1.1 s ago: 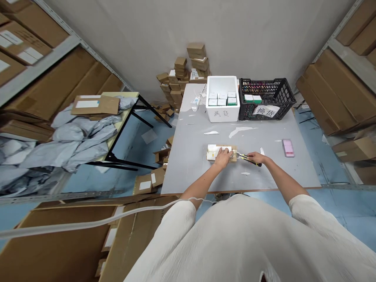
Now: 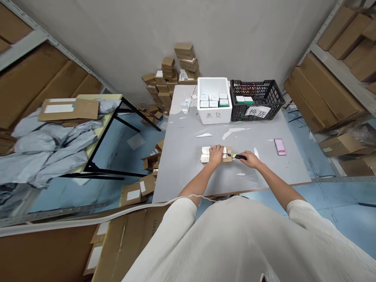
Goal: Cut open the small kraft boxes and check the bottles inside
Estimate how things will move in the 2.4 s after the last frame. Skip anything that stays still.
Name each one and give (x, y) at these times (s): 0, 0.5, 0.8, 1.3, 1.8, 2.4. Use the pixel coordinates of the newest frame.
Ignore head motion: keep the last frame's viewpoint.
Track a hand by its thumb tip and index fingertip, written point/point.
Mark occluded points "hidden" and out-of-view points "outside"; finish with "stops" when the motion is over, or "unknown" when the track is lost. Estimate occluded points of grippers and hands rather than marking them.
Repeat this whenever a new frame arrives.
black and yellow utility knife: (238, 157) (242, 153) (246, 149) (259, 152) (258, 152) (256, 159)
left hand: (221, 153)/(224, 148) (222, 153)/(224, 146) (223, 153)/(224, 146) (221, 159)/(222, 153) (222, 161)/(223, 153) (205, 157)/(202, 149)
right hand: (241, 159)/(238, 155) (244, 157)/(242, 153) (246, 153)/(245, 150) (257, 156)/(259, 155) (255, 156)/(258, 155) (230, 155)/(228, 149)

